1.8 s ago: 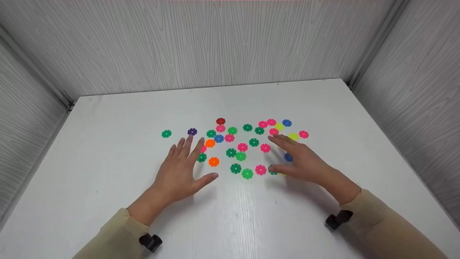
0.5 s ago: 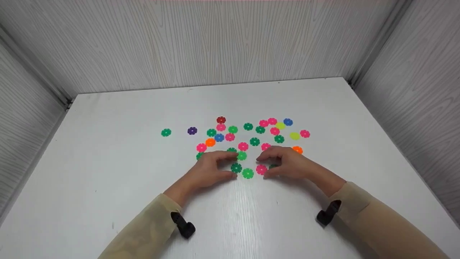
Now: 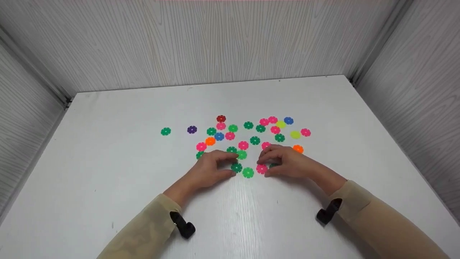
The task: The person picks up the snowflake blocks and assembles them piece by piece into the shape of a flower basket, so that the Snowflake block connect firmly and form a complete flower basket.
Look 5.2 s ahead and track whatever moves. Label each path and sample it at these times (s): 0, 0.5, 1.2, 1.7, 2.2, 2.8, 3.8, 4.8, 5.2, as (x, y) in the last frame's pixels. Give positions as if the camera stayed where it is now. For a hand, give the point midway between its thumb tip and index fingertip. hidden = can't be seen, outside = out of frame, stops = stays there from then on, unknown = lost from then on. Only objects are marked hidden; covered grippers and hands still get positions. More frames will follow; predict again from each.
dark green snowflake block: (236, 168) (237, 169) (237, 169) (236, 173) (234, 164) (237, 168) (228, 158) (234, 163) (235, 164)
pink snowflake block: (262, 168) (263, 170) (262, 168) (257, 162) (248, 158) (245, 164) (235, 152) (240, 156) (241, 157)
light green snowflake block: (248, 173) (248, 173) (248, 173) (248, 173) (248, 173) (248, 173) (247, 172) (245, 161) (246, 162)
right hand: (257, 166) (258, 167) (258, 165) (254, 158) (245, 154) (243, 160) (245, 165) (241, 159) (241, 160)

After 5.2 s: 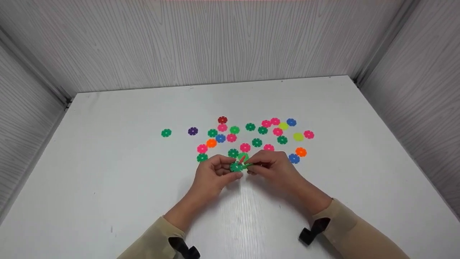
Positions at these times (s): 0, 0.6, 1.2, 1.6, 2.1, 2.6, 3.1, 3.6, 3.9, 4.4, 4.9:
light green snowflake block: (248, 165) (246, 166) (246, 165) (246, 166) (240, 159) stops
dark green snowflake block: (277, 172) (277, 172) (277, 172) (277, 172) (277, 172) (276, 171) (263, 166) (243, 163) (246, 161) stops
right hand: (242, 164) (244, 163) (245, 161) (244, 162) (263, 150) (269, 167) (257, 162) (242, 159) stops

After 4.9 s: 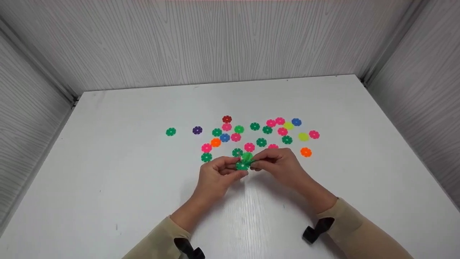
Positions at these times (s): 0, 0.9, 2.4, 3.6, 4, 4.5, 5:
dark green snowflake block: (242, 165) (233, 162) (236, 166) (241, 169) stops
pink snowflake block: (240, 158) (229, 153) (229, 158) (232, 165) (233, 162) (232, 167) (231, 166)
light green snowflake block: (247, 158) (235, 154) (236, 157) (237, 162) stops
dark green snowflake block: (251, 163) (240, 155) (240, 158) (244, 161) stops
yellow snowflake block: (293, 175) (293, 175) (257, 163) (250, 164) stops
left hand: (240, 161) (232, 153) (234, 158) (240, 166) (236, 160) stops
right hand: (247, 159) (286, 160) (253, 162) (247, 160) (248, 160) (249, 160) (283, 149)

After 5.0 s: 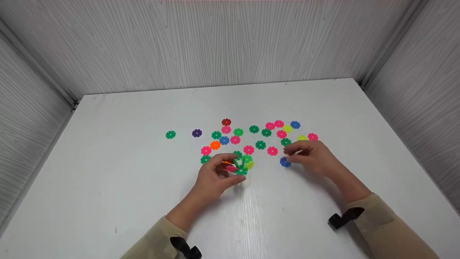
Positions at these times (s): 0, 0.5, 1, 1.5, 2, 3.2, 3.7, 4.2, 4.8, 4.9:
dark green snowflake block: (243, 163) (243, 163) (243, 163) (238, 162) (236, 164) (236, 163) (235, 163) (235, 163) (234, 159) (233, 158)
yellow snowflake block: (249, 165) (249, 165) (249, 165) (245, 162) (244, 162) (242, 160) (242, 160) (242, 160) (240, 157) (239, 156)
blue snowflake block: (285, 162) (285, 164) (263, 165) (250, 165) (251, 164) (247, 162) (247, 162) (248, 162) (245, 159) (244, 158)
orange snowflake block: (302, 157) (302, 157) (302, 157) (302, 157) (302, 157) (302, 157) (298, 160) (286, 161) (250, 164) (249, 162)
right hand: (282, 151) (280, 160) (259, 163) (248, 162) (247, 161) (277, 148) (292, 156) (279, 157) (245, 160) (245, 159)

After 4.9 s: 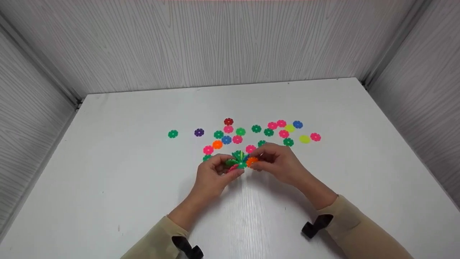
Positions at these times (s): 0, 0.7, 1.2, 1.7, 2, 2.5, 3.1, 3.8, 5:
dark green snowflake block: (241, 164) (242, 166) (238, 158) (229, 153) (229, 153) (230, 153) (230, 153) (230, 153) (236, 156)
light green snowflake block: (231, 163) (232, 166) (230, 160) (222, 154) (222, 154) (223, 154) (223, 155) (223, 154) (230, 161)
dark green snowflake block: (235, 158) (236, 160) (231, 153) (222, 149) (222, 149) (223, 149) (223, 150) (223, 149) (228, 154)
yellow snowflake block: (241, 155) (241, 156) (237, 150) (227, 146) (227, 146) (228, 146) stops
blue snowflake block: (247, 158) (247, 158) (243, 153) (234, 146) (234, 146) (235, 146) (235, 147) (235, 147) (238, 149)
orange snowflake block: (252, 161) (250, 164) (248, 156) (239, 149) (240, 149) (240, 149) (241, 149) (240, 149) (243, 152)
left hand: (237, 162) (238, 164) (232, 158) (223, 152) (223, 152) (224, 152) (224, 152) (225, 153) (229, 152)

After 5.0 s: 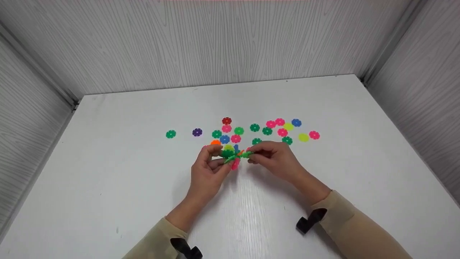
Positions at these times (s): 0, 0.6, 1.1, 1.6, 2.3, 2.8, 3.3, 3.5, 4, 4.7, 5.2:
light green snowflake block: (229, 160) (232, 163) (232, 165) (226, 160) (228, 160) (228, 161) (232, 163) (234, 163) (236, 166) (235, 164) (232, 162)
pink snowflake block: hidden hidden hidden (268, 150) (269, 151) (252, 161) (245, 158) stops
left hand: (228, 152) (232, 157) (235, 160) (229, 155) (229, 155) (229, 155) (233, 157) (230, 157) (233, 157) (229, 155) (226, 148)
right hand: (244, 152) (245, 153) (244, 155) (261, 140) (264, 147) (248, 155) (241, 155) (242, 153) (244, 154) (243, 155) (249, 150)

